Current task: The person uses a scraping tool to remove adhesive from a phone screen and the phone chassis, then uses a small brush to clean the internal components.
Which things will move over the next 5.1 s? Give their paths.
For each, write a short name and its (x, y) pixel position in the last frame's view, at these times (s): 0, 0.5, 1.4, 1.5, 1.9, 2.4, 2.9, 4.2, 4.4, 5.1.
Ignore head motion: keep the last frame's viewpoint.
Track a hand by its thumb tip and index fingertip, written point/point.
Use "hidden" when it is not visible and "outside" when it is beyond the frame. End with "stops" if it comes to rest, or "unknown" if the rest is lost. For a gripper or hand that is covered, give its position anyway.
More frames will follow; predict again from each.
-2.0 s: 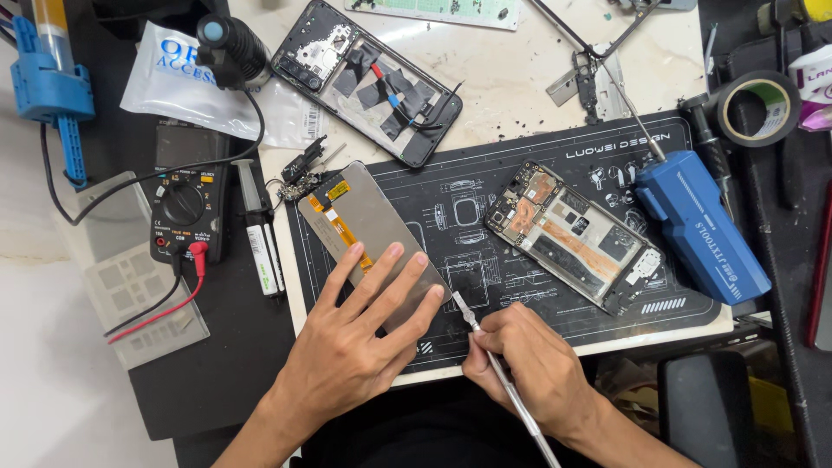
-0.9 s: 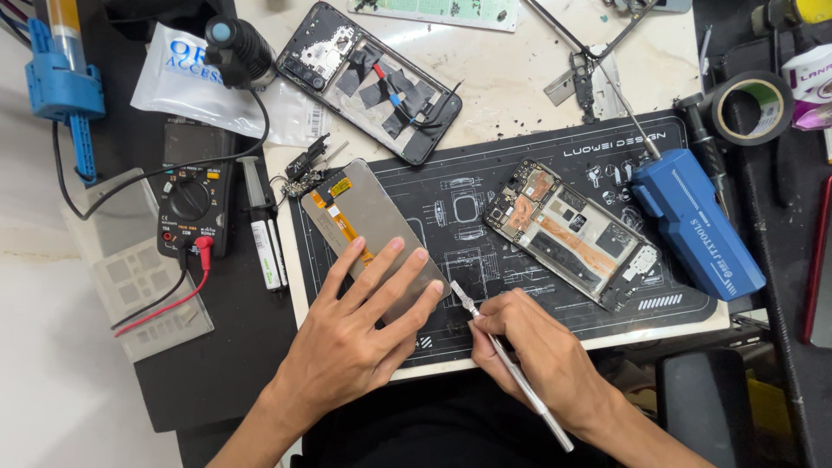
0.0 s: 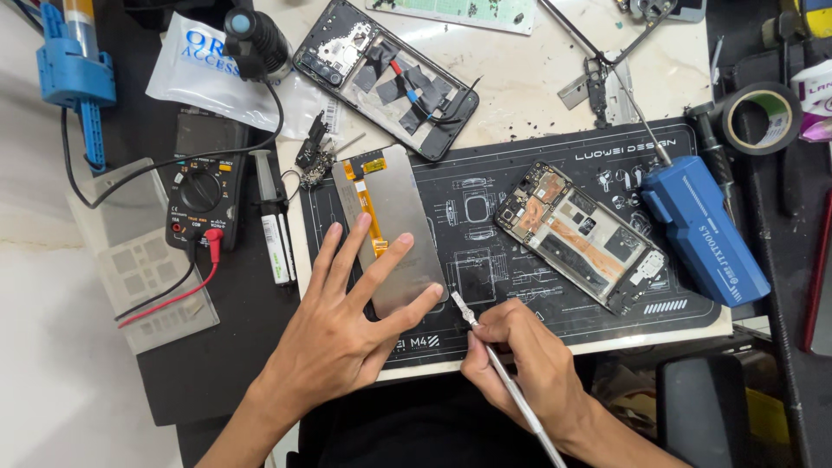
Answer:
silver craft knife scraper: (508, 382) (499, 376) (497, 375) (493, 371) (489, 370) (496, 364) (505, 368) (499, 368) (494, 362) (498, 367)

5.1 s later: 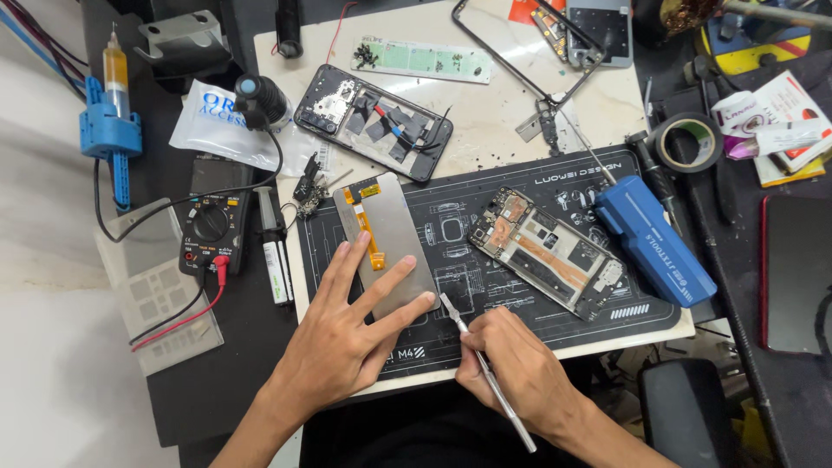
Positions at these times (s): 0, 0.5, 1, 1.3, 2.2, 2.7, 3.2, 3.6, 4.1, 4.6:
silver craft knife scraper: (487, 373) (485, 369) (484, 365) (479, 360) (476, 352) (474, 347) (482, 357) (482, 357) (480, 353) (473, 338)
right hand: (467, 350)/(471, 337) (463, 346)/(466, 331) (464, 343)/(466, 330) (462, 342)/(466, 333) (458, 337)/(466, 329) (455, 331)/(463, 323) (460, 332)/(469, 330) (461, 332)/(471, 329) (461, 330)/(468, 324) (454, 320)/(462, 311)

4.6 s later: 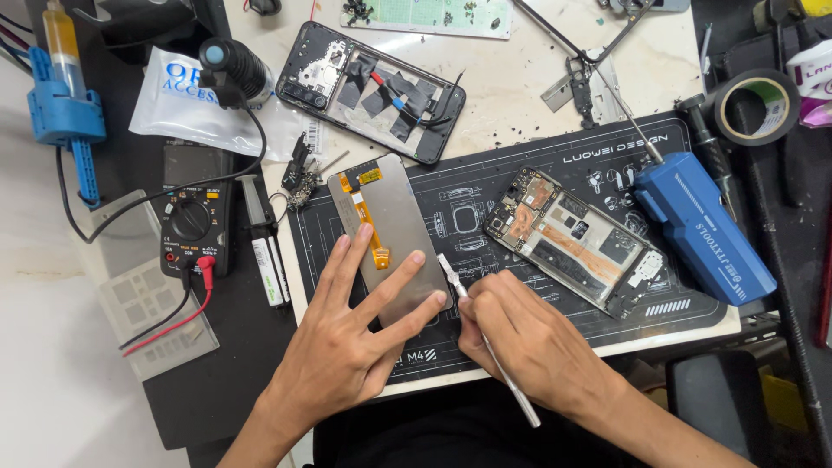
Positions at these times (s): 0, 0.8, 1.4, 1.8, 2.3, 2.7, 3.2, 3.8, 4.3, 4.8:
phone screen panel with orange flex cable: (390, 241) (386, 242) (405, 290) stops
silver craft knife scraper: (487, 341) (476, 321) (496, 383) (491, 371) (492, 375) (491, 373) (488, 364) (485, 365) (481, 356) (476, 345)
left hand: (401, 336)/(444, 301) (403, 339)/(441, 302) (439, 375)/(451, 317) (431, 368)/(442, 306) stops
right hand: (466, 318)/(476, 312) (457, 305)/(467, 294) (477, 353)/(478, 343) (471, 351)/(478, 340) (472, 349)/(477, 340) (471, 343)/(478, 338) (465, 342)/(474, 332) (464, 344)/(474, 336) (459, 344)/(469, 329) (459, 337)/(470, 327)

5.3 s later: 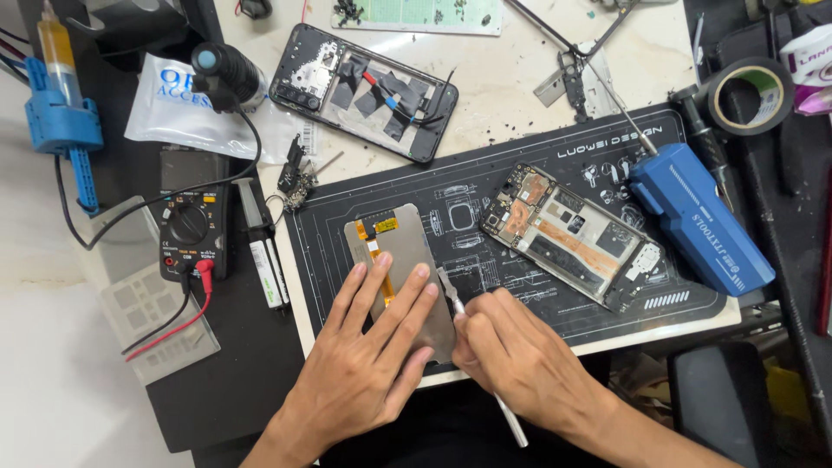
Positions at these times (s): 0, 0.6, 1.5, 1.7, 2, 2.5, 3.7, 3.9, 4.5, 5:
phone screen panel with orange flex cable: (400, 289) (400, 289) (399, 287) (399, 289) (400, 289) (398, 290) (400, 290) (402, 289) (406, 289) (410, 303)
silver craft knife scraper: (481, 358) (483, 352) (480, 342) (482, 351) (481, 348) (478, 341) (473, 341) (475, 340) (469, 325) (472, 336)
left hand: (429, 352)/(431, 288) (428, 350)/(432, 288) (428, 351)/(432, 287) (427, 349)/(432, 286) (428, 349)/(431, 288) (428, 345)/(434, 288) (427, 340)/(435, 288) (427, 343)/(436, 289) (422, 334)/(432, 288) (413, 307)/(422, 276)
right hand: (458, 335)/(467, 326) (461, 325)/(466, 315) (460, 320)/(465, 308) (461, 322)/(466, 311) (461, 322)/(466, 310) (458, 318)/(465, 310) (455, 333)/(466, 322) (456, 332)/(466, 318) (451, 322)/(464, 313) (455, 318)/(465, 314)

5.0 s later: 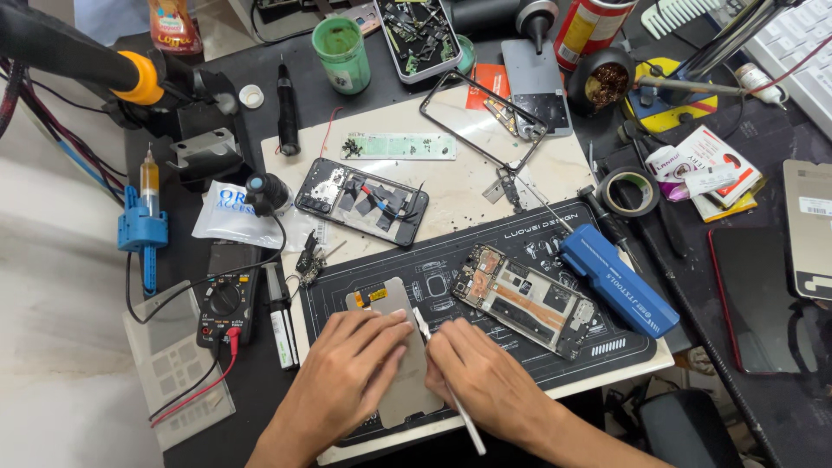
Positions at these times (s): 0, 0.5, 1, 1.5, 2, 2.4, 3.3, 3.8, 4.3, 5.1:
silver craft knife scraper: (449, 381) (445, 363) (443, 359) (440, 356) (442, 356) (442, 357) (442, 357) (442, 355) (440, 355) (439, 348)
right hand: (434, 368)/(440, 359) (431, 359)/(438, 346) (427, 353)/(436, 343) (428, 353)/(434, 343) (428, 351)/(435, 342) (426, 351)/(433, 339) (427, 355)/(435, 343) (425, 348)/(434, 338) (423, 349)/(433, 337) (424, 342)/(432, 331)

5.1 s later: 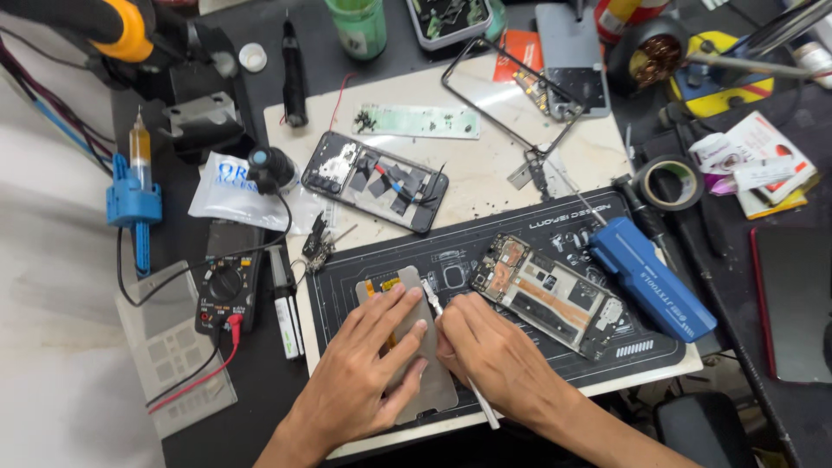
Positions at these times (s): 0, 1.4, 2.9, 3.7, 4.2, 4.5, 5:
phone screen panel with orange flex cable: (406, 343) (406, 345) (414, 361) (427, 352) (468, 325) (506, 320) (521, 313)
silver craft knife scraper: (460, 354) (455, 340) (480, 259) (477, 246) (477, 246) hidden hidden
left hand: (417, 368)/(421, 328) (417, 370)/(420, 330) (437, 351)/(390, 267) (425, 315)/(419, 303) (464, 270)/(472, 265) (498, 264)/(503, 262) (538, 253)/(541, 254)
right hand: (443, 346)/(453, 336) (439, 333)/(446, 320) (444, 333)/(462, 261) (456, 370)/(462, 350) (495, 335)/(508, 323) (551, 297)/(546, 307) (695, 226)/(712, 231)

